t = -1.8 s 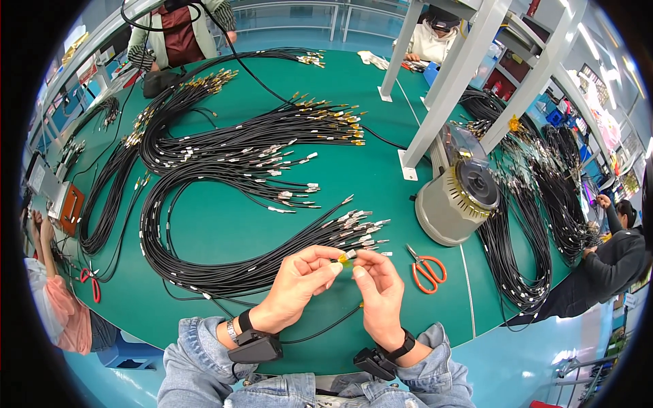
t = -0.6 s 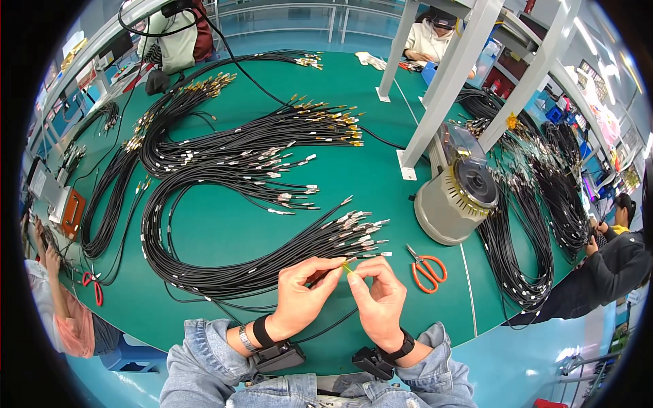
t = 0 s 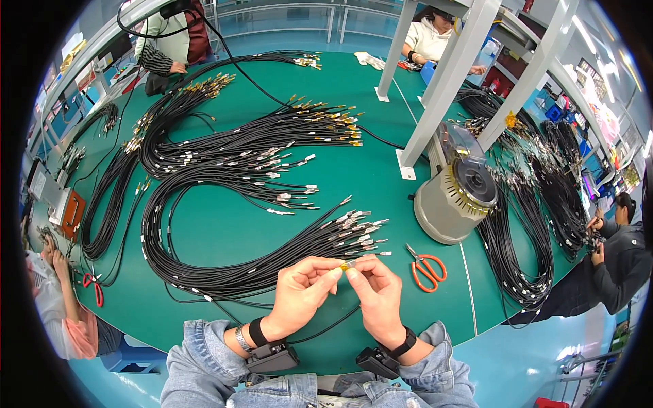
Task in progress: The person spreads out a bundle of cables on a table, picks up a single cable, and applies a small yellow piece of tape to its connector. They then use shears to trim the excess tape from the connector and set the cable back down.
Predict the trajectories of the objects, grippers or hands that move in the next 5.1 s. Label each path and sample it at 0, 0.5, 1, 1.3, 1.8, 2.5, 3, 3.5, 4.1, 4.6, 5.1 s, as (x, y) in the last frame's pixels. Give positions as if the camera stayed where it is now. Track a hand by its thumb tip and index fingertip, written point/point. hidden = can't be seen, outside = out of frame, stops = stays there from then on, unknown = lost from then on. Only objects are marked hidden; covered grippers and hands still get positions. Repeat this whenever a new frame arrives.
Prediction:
black cable with metal connector: (347, 264) (349, 259) (340, 251) (348, 261) (350, 262) (348, 257) (347, 270) stops
left hand: (336, 271)/(341, 264) (337, 268)/(334, 269) (333, 267)/(331, 270) (339, 271)/(335, 271) (341, 274)/(339, 278) (336, 265)/(341, 279) (341, 269)/(345, 287) (345, 275)/(342, 282) (343, 270)/(345, 278) (341, 268)/(347, 281) (345, 276)/(344, 274)

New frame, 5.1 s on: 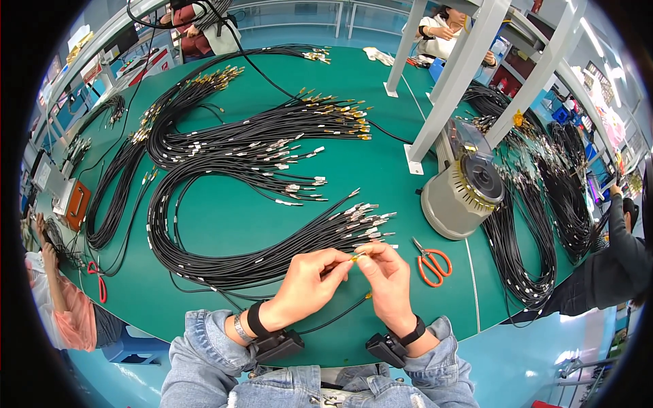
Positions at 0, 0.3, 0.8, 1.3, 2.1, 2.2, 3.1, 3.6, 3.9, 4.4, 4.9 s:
black cable with metal connector: (357, 256) (356, 263) (356, 263) (353, 312) (344, 311) stops
small piece of yellow tape: (354, 258) (356, 264) (359, 290) (362, 312) stops
small piece of yellow tape: hidden hidden hidden hidden (507, 196) (484, 208) (378, 269) (373, 266) stops
left hand: (352, 267)/(352, 265) (352, 268)/(349, 266) (351, 267)/(347, 273) (350, 316)/(353, 304) (346, 259)/(348, 250) (351, 255)/(352, 248) (368, 267)/(371, 262) (365, 270)/(371, 270) (367, 270)/(372, 270) (369, 270)/(373, 269) (362, 261)/(364, 271)
right hand: (363, 257)/(357, 254) (360, 258)/(355, 257) (359, 254)/(353, 256) (474, 219)/(469, 215) (509, 197)/(503, 204) (484, 208)/(477, 216) (381, 271)/(383, 272) (379, 269)/(381, 269) (379, 267)/(381, 267) stops

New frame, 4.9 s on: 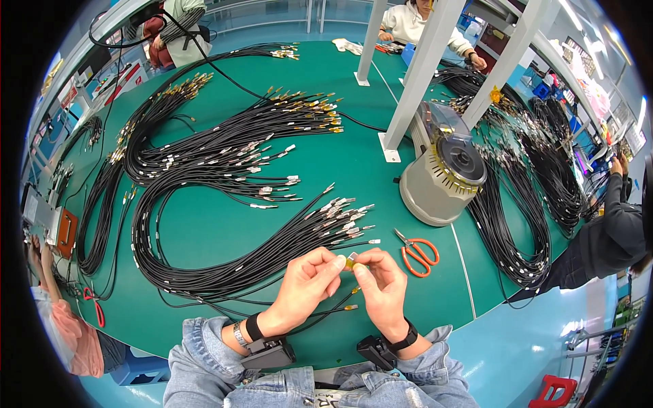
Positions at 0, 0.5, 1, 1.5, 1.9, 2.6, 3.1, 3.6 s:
left hand: (339, 260)/(343, 270) (342, 262)/(345, 266) (342, 268)/(348, 248) (342, 268)/(346, 255) (341, 265)/(342, 260) (342, 266)/(337, 267) (344, 266)/(338, 271) (344, 264)/(346, 273)

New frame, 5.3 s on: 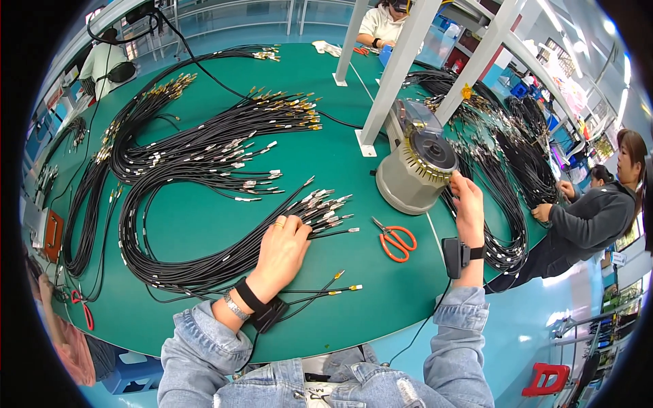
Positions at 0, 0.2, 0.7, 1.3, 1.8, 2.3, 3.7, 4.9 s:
black cable with metal connector: hidden hidden (302, 229) (329, 244) stops
small piece of yellow tape: hidden (455, 172) (374, 216) (327, 247) stops
left hand: (312, 246)/(310, 238) (302, 242)/(302, 233) (305, 233)/(300, 229) (320, 253)/(327, 249) (319, 255)/(326, 251) (319, 256)/(325, 254) (318, 249)/(316, 248) (315, 253)/(309, 255)
right hand: (462, 175)/(457, 177) (464, 169)/(459, 173) (380, 220)/(377, 222) (329, 254)/(330, 252) unknown

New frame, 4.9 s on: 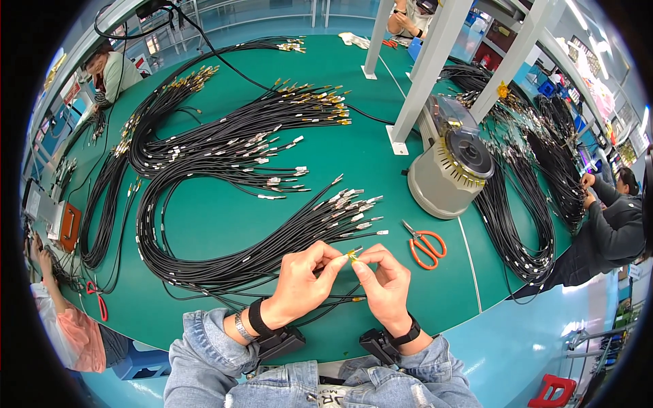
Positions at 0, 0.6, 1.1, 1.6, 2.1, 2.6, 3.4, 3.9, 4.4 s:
black cable with metal connector: (354, 251) (344, 241) (351, 250) stops

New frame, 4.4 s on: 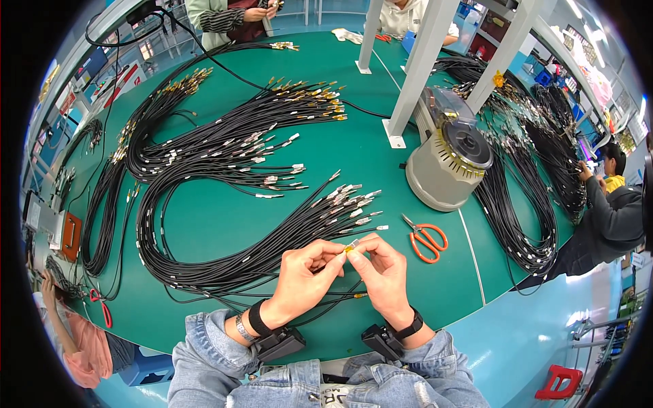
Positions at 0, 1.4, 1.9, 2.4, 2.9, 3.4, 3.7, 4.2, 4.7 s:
left hand: (342, 258)/(344, 251) (338, 250)/(336, 261) (340, 256)/(337, 244) (334, 252)/(339, 243) (336, 253)/(338, 244) (336, 253)/(335, 255) (337, 255)/(335, 258) (337, 254)/(339, 265) (340, 258)/(340, 276)

